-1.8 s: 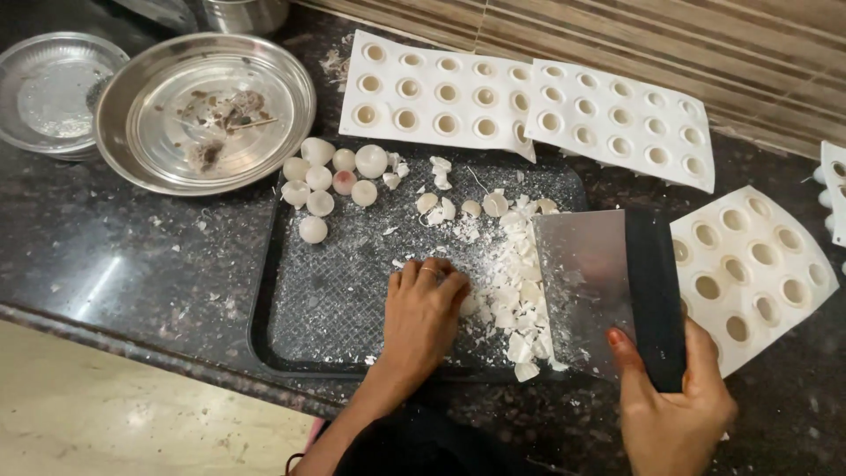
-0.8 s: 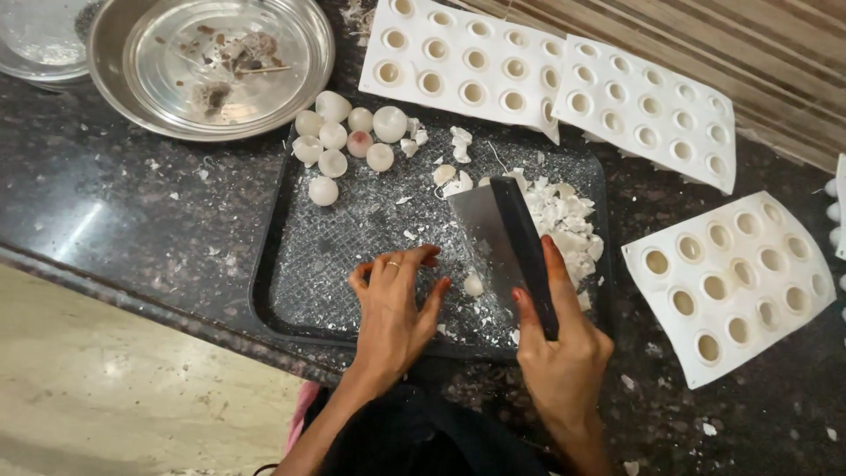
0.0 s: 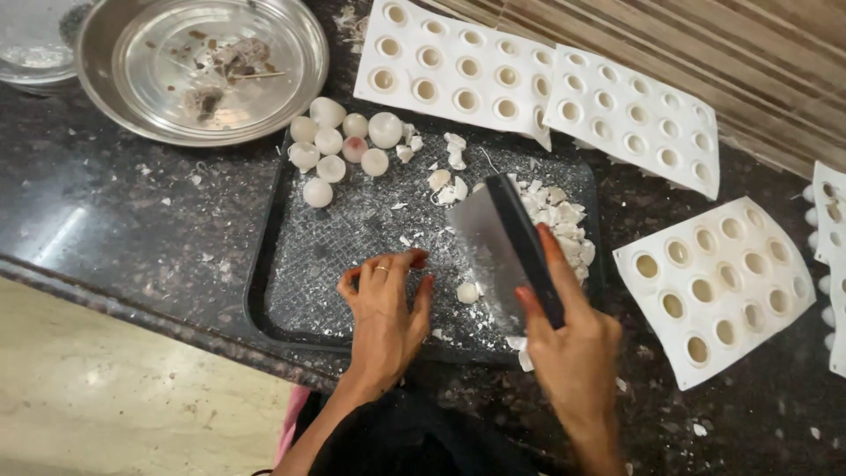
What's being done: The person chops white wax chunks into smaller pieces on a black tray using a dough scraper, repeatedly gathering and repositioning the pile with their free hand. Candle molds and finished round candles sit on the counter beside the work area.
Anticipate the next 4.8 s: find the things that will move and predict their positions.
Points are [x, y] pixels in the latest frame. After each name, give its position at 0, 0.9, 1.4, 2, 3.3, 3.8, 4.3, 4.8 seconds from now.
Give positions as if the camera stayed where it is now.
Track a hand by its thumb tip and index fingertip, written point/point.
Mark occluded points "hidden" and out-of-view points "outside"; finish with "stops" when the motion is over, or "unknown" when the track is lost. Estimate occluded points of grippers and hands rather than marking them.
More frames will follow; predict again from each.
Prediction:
metal dough scraper with black handle: [505, 254] [589, 268] [587, 272] [598, 238] [591, 243] [538, 247] [505, 259] [505, 262]
left hand: [428, 282]/[422, 253] [466, 293]/[486, 282] [475, 296]/[472, 281] [439, 289]/[429, 258] [420, 279]/[411, 253] stops
right hand: [526, 291]/[551, 238] [595, 314]/[667, 259] [593, 314]/[665, 260] [586, 293]/[662, 250] [590, 291]/[661, 242] [556, 295]/[602, 233] [522, 295]/[547, 230] [518, 295]/[536, 230]

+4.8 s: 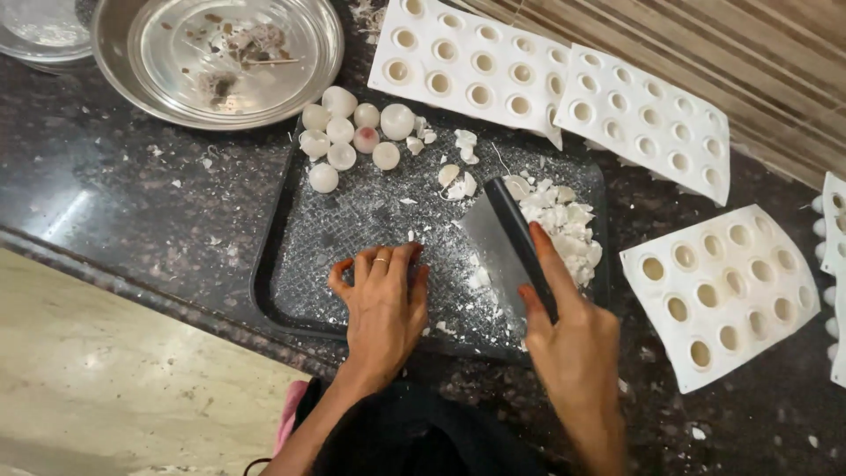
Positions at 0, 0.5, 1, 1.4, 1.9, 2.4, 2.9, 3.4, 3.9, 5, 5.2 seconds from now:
metal dough scraper with black handle: [510, 258] [604, 257] [692, 296] [704, 310] [663, 299] [596, 263] [511, 249] [483, 248] [712, 236] [630, 273] [584, 266]
small rounded white wax piece: [478, 278] [478, 278] [547, 278] hidden hidden hidden hidden hidden hidden hidden hidden
dome-shaped white wax piece: [517, 186] [517, 186] [517, 186] [500, 216] [479, 254] [476, 279] [476, 279] [476, 279] [476, 279] [490, 289] [487, 283]
left hand: [422, 269]/[414, 243] [463, 280]/[459, 254] [544, 290]/[540, 257] [512, 199]/[534, 181] [487, 264]/[480, 245] [461, 292]/[447, 254] [420, 281]/[412, 260] [423, 281]/[418, 260] [426, 282]/[418, 261] [455, 289]/[485, 248] [449, 293]/[464, 248]
right hand: [522, 291]/[543, 227] [608, 292]/[680, 236] [692, 337]/[793, 291] [704, 347]/[803, 310] [667, 336]/[753, 290] [603, 306]/[681, 256] [525, 292]/[558, 241] [505, 310]/[520, 267] [677, 307]/[791, 261] [621, 309]/[718, 263] [589, 306]/[668, 257]

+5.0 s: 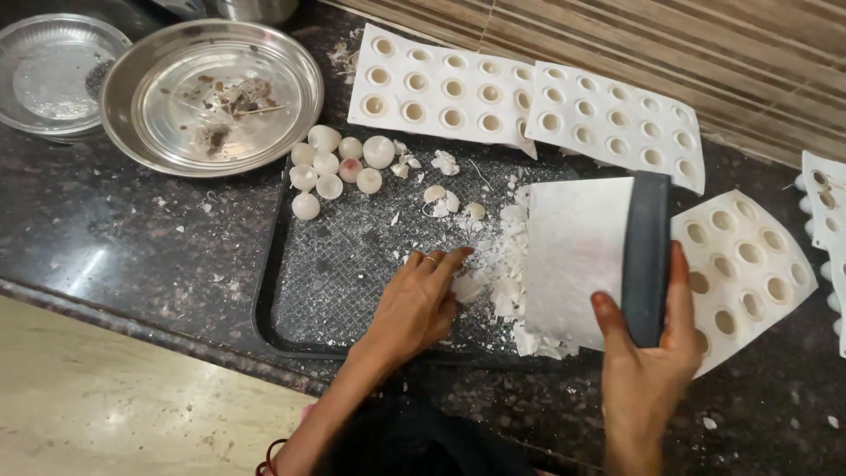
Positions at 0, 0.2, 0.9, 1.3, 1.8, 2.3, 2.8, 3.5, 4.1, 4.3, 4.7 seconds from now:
metal dough scraper with black handle: [598, 262] [554, 259] [565, 228] [468, 247] [604, 250] [547, 262] [459, 253] [570, 251] [552, 255] [575, 235] [489, 256]
left hand: [442, 294]/[467, 253] [436, 298]/[446, 254] [415, 301]/[407, 262] [409, 303]/[401, 264] [439, 298]/[432, 256] [473, 320]/[445, 281] [417, 294]/[407, 270] [454, 301]/[466, 278] [410, 282]/[411, 248] [401, 287]/[400, 254] [397, 287]/[391, 260]
right hand: [593, 297]/[675, 244] [563, 297]/[628, 243] [582, 282]/[644, 220] [486, 281]/[493, 213] [611, 286]/[679, 224] [554, 299]/[613, 240] [492, 309]/[496, 262] [573, 289]/[643, 230] [559, 299]/[620, 246] [551, 299]/[599, 263] [508, 296]/[539, 240]

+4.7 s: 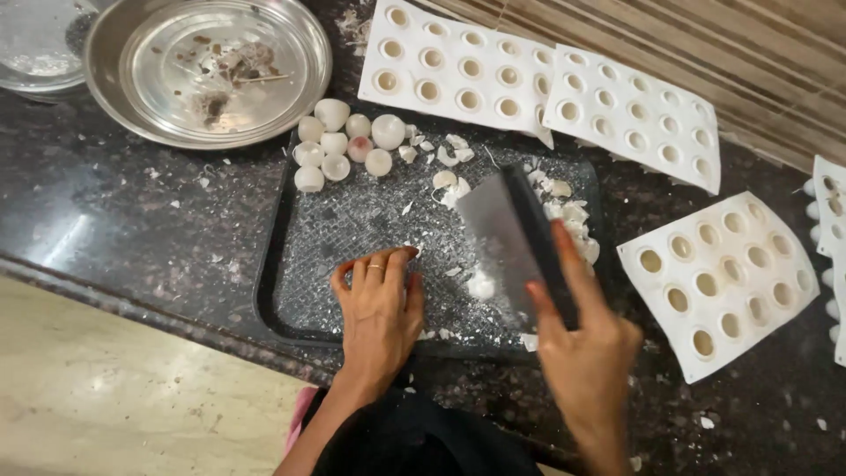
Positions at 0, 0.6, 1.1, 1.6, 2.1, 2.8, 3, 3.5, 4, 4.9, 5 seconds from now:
metal dough scraper with black handle: [516, 247] [532, 251] [576, 266] [667, 253] [600, 264] [683, 220] [590, 238] [581, 236] [579, 242] [562, 240] [625, 228]
dome-shaped white wax piece: [481, 286] [481, 286] [497, 289] [517, 299] hidden hidden hidden hidden hidden hidden hidden
left hand: [416, 277]/[410, 249] [427, 277]/[422, 255] [515, 301]/[494, 289] [512, 320]/[518, 281] [516, 328]/[500, 262] [529, 320]/[524, 262] [508, 306]/[496, 249] [511, 312]/[499, 257] stops
right hand: [534, 289]/[571, 232] [543, 287]/[585, 228] [586, 313]/[662, 257] [669, 294]/[758, 243] [605, 301]/[650, 248] [700, 263]/[773, 211] [601, 273]/[642, 217] [592, 276]/[621, 216] [592, 278]/[612, 219] [586, 277]/[615, 218] [643, 277]/[689, 217]

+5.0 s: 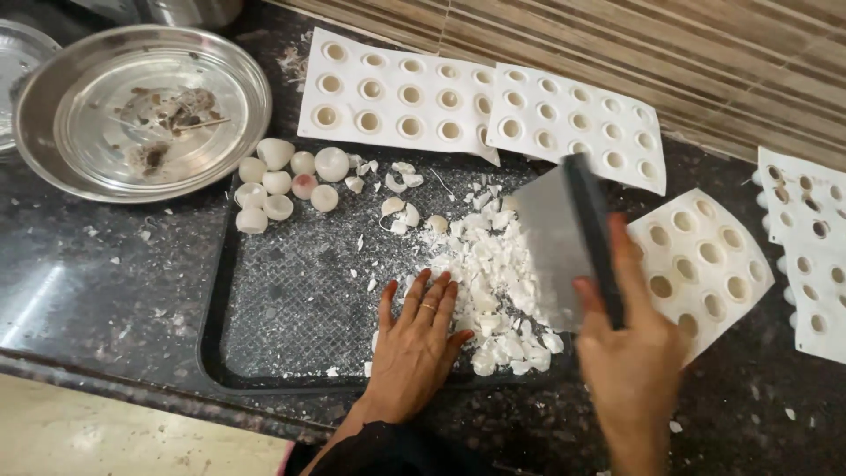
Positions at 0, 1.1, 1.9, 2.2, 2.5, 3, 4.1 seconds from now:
metal dough scraper with black handle: [568, 245] [507, 262] [502, 275] [500, 283] [529, 295] [704, 278] [762, 305]
pile of white wax chunks: [496, 284] [496, 284] [496, 284] [452, 298] [458, 279] [512, 291] [497, 294]
left hand: [469, 329]/[451, 280] [456, 319]/[419, 268] [465, 323]/[432, 269] [457, 308]/[447, 263] [450, 302]/[449, 267] [524, 223]/[520, 197] [539, 316]/[531, 289]
right hand: [591, 292]/[627, 231] [526, 287]/[537, 221] [518, 296]/[531, 229] [501, 307]/[547, 236] [527, 316]/[610, 259] [690, 289]/[800, 239] [748, 324]/[831, 281]

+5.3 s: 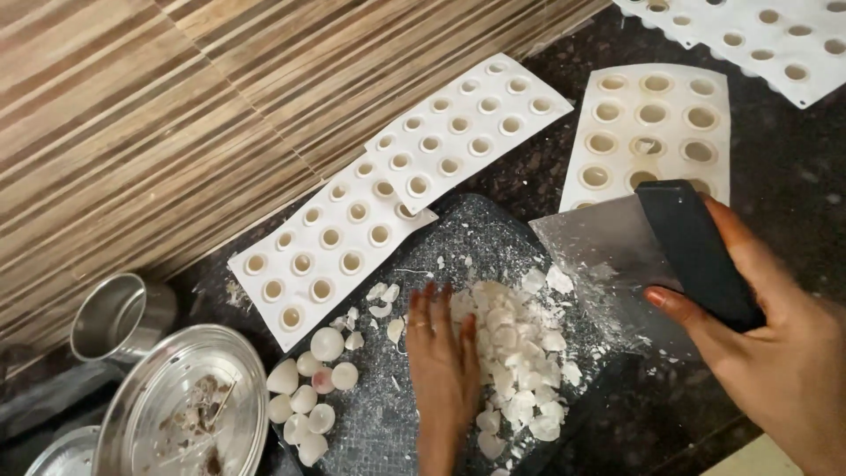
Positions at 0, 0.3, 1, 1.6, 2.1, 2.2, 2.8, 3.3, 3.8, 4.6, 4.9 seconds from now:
metal dough scraper with black handle: [648, 268] [636, 256] [640, 244] [622, 238] [582, 187] [508, 259] [494, 262] [502, 224] [519, 215] [527, 238] [494, 277]
pile of white wax chunks: [516, 357] [521, 351] [521, 351] [524, 342] [537, 327] [528, 330] stops
left hand: [468, 315]/[446, 286] [438, 305]/[416, 293] [391, 313]/[360, 296] [441, 295]/[418, 285] [493, 313]/[457, 287] [487, 311]/[452, 285] [483, 309]/[450, 284] [476, 313]/[444, 288] [471, 316]/[441, 288] stops
right hand: [658, 296]/[694, 203] [661, 281]/[678, 192] [657, 268]/[667, 189] [643, 256]/[648, 174] [597, 218]/[607, 121] [557, 265]/[516, 214] [549, 274]/[479, 235] [526, 240]/[508, 178] [545, 241]/[515, 175] [561, 268]/[525, 207] [536, 290]/[485, 245]

